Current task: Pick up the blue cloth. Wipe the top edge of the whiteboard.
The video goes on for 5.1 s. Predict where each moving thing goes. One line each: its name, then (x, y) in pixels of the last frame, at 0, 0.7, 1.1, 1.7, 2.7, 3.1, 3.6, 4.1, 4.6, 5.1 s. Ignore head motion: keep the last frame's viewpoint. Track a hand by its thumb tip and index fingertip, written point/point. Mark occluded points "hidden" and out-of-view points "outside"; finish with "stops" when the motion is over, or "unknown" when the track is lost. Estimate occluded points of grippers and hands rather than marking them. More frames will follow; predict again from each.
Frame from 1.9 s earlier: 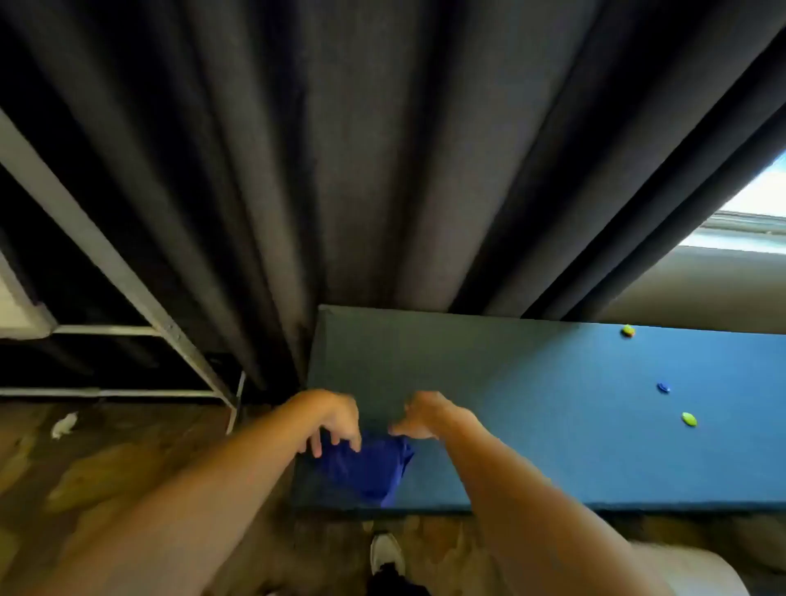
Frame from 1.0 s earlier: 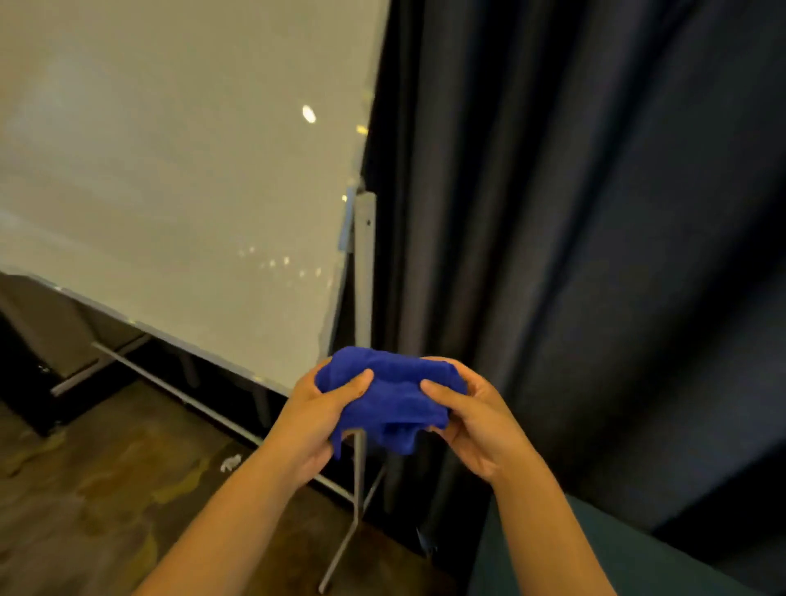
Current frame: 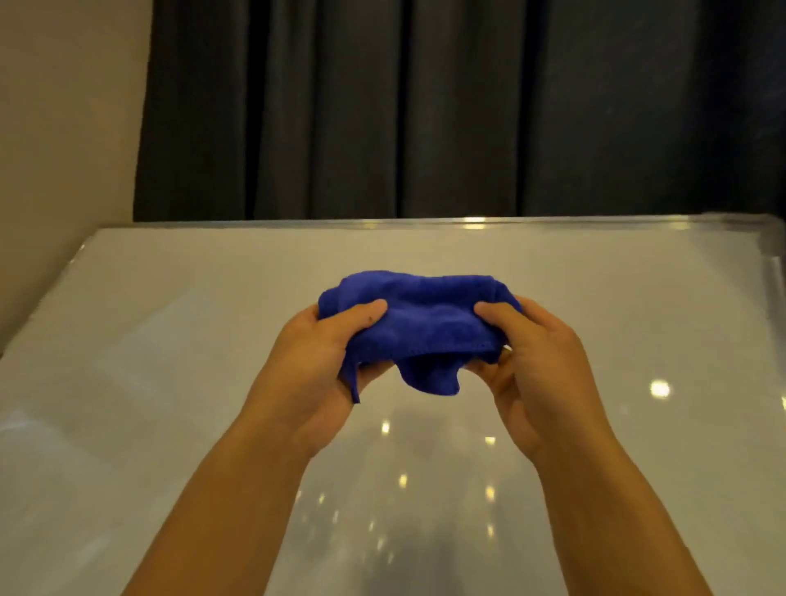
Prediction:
blue cloth: (421, 324) (330, 210) (372, 226) (389, 208) (351, 217) (399, 219) (439, 221) (515, 229) (544, 230) (559, 230)
left hand: (380, 308)/(387, 292) (347, 211)/(343, 218) (337, 240)/(339, 226) (344, 235)/(342, 218) (345, 235)/(343, 221) (348, 240)/(343, 224) (381, 250)/(375, 210) (458, 268)/(428, 222) (501, 276)/(464, 226) (523, 280)/(479, 226)
right hand: (478, 308)/(474, 291) (343, 214)/(346, 180) (383, 232)/(402, 201) (404, 187)/(401, 185) (358, 214)/(378, 199) (392, 241)/(429, 200) (426, 243)/(454, 206) (482, 258)/(500, 218) (498, 267)/(527, 221) (520, 284)/(552, 235)

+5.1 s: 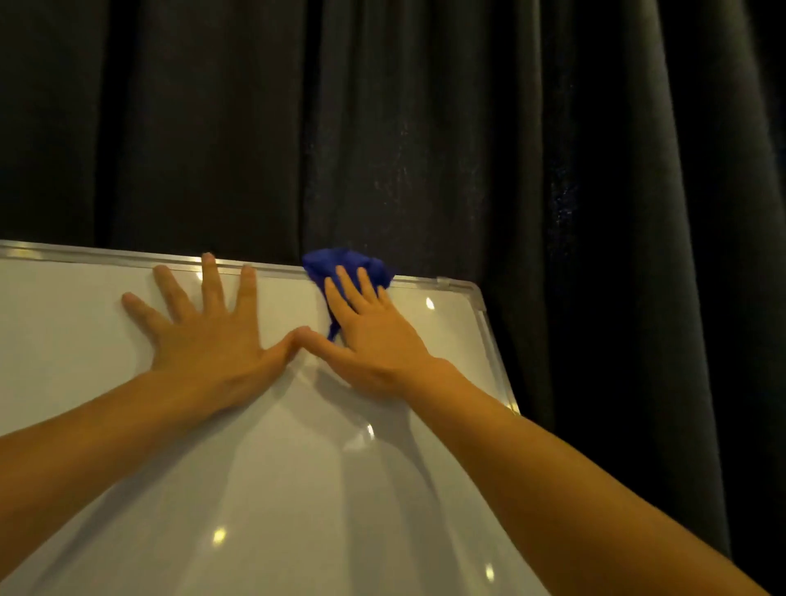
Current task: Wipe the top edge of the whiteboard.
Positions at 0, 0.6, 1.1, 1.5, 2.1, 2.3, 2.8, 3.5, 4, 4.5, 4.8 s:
blue cloth: (346, 273) (279, 257) (475, 271) (512, 326) (455, 293) (458, 296) (443, 333) (497, 528) outside outside outside
left hand: (305, 330)/(241, 261) (295, 351)/(220, 280) (364, 343)/(305, 270) (392, 345)/(335, 277) (383, 350)/(331, 282) (384, 349)/(329, 283) (406, 375)/(352, 302) (414, 451)/(391, 352) (473, 589)/(442, 434) outside/(553, 577) outside
right hand: (303, 336)/(329, 278) (279, 306)/(286, 266) (492, 312)/(517, 292) (514, 308)/(537, 302) (448, 293)/(466, 260) (454, 274)/(479, 250) (420, 332)/(455, 282) (462, 533)/(510, 473) outside outside outside

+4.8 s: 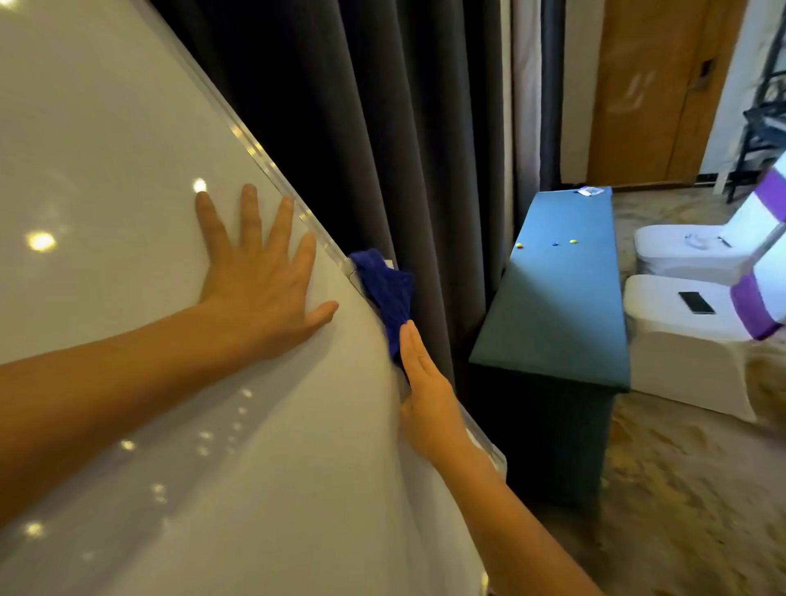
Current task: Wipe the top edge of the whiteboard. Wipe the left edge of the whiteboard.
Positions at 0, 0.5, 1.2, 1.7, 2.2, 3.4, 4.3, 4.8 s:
blue cloth: (387, 295) (380, 296) (408, 330) (415, 355) (429, 381) (446, 571) (476, 471) (474, 591)
left hand: (341, 302)/(313, 219) (369, 350)/(343, 256) (377, 358)/(345, 263) (380, 358)/(345, 261) (409, 420)/(389, 327) (410, 470)/(414, 381) (427, 476)/(410, 410) outside
right hand: (400, 385)/(405, 326) (377, 326)/(386, 294) (399, 337)/(395, 332) (392, 357)/(410, 336) (398, 400)/(419, 365) (410, 552)/(428, 543) (460, 474)/(458, 475) (462, 511)/(436, 531)

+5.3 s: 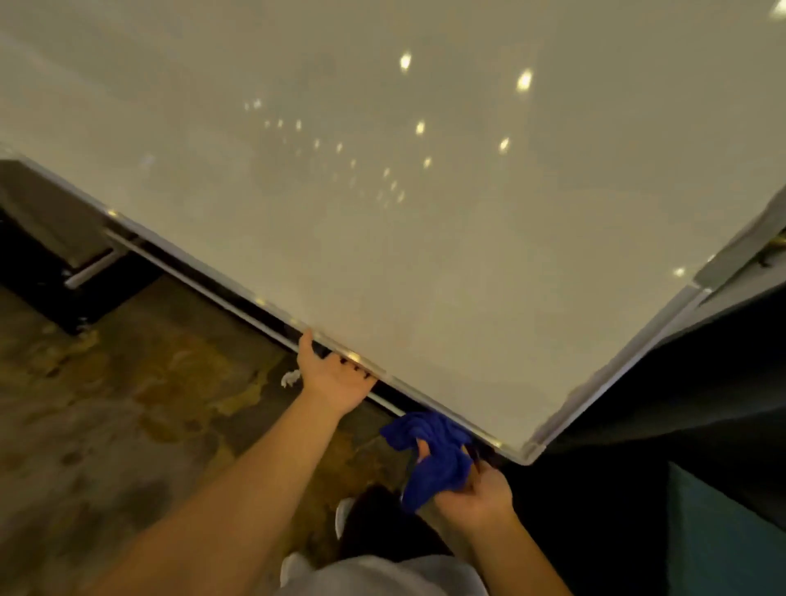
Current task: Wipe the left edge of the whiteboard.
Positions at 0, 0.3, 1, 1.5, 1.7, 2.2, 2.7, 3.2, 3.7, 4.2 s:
blue cloth: (432, 452) (385, 442) (386, 391) (392, 385) (320, 353) (336, 373) (322, 363) (259, 306) (132, 217) (68, 183)
left hand: (319, 323)/(359, 332) (303, 338)/(342, 343) (431, 357)/(401, 368) (452, 335)/(405, 384) (440, 336)/(388, 390) (423, 341)/(375, 396) (363, 316)/(344, 372) (322, 275)/(315, 334) (232, 203)/(218, 269) (151, 165)/(153, 234)
right hand: (461, 441)/(443, 423) (416, 400)/(392, 404) (408, 413)/(389, 403) (407, 391)/(376, 384) (357, 372)/(317, 355) (365, 392)/(324, 376) (336, 367)/(307, 360) (278, 304)/(251, 301) (158, 219)/(132, 217) (102, 203)/(70, 188)

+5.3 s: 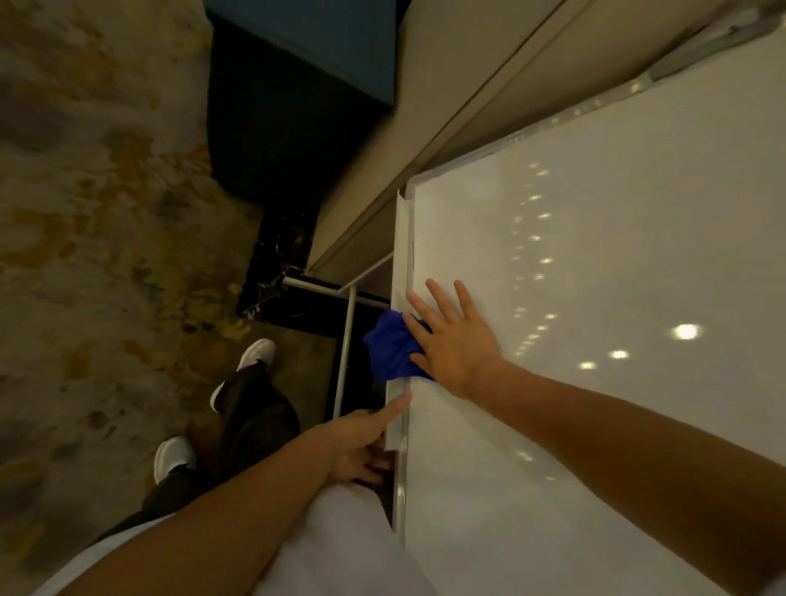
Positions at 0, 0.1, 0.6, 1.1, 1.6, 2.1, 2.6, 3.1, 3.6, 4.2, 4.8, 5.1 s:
blue cloth: (395, 345) (390, 330) (415, 214) (431, 186) (418, 181) (454, 173) (478, 169) (452, 178) (497, 170) (636, 94) outside outside
left hand: (418, 397)/(404, 418) (409, 337)/(403, 362) (418, 176)/(428, 230) (423, 168)/(431, 168) (412, 162)/(416, 180) (463, 157)/(470, 171) (444, 184)/(452, 202) (434, 167)/(441, 206) (475, 152)/(464, 183) (624, 67)/(614, 107) (681, 81)/(619, 92) outside
right hand: (406, 351)/(401, 306) (400, 326)/(391, 285) (422, 217)/(420, 170) (426, 217)/(434, 183) (381, 188)/(413, 180) (441, 199)/(453, 155) (496, 193)/(502, 157) (461, 203)/(466, 163) (493, 195)/(526, 140) (608, 126)/(656, 69) (761, 7)/outside outside

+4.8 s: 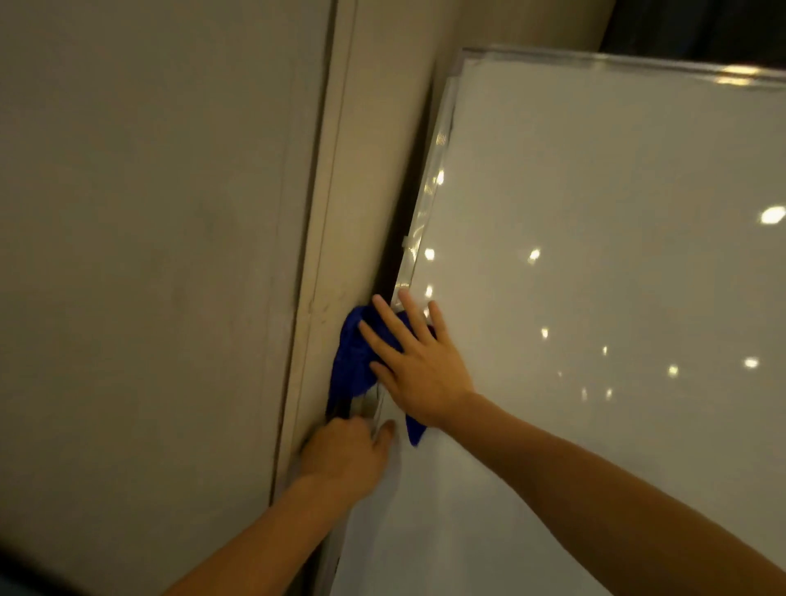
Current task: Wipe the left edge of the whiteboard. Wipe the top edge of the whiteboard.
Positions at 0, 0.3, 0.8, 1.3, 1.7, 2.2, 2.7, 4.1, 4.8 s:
blue cloth: (368, 353) (416, 228) (432, 181) (446, 155) (450, 150) (470, 98) (523, 63) outside outside
left hand: (390, 415)/(369, 457) (430, 339)/(411, 299) (472, 300)/(415, 252) (477, 280)/(416, 249) (483, 261)/(422, 228) (496, 200)/(441, 162) (537, 84)/(504, 37) outside outside
right hand: (375, 357)/(366, 316) (431, 199)/(437, 156) (442, 183)/(435, 152) (447, 155)/(449, 124) (456, 155)/(452, 118) (476, 103)/(484, 55) (539, 86)/(539, 74) outside outside

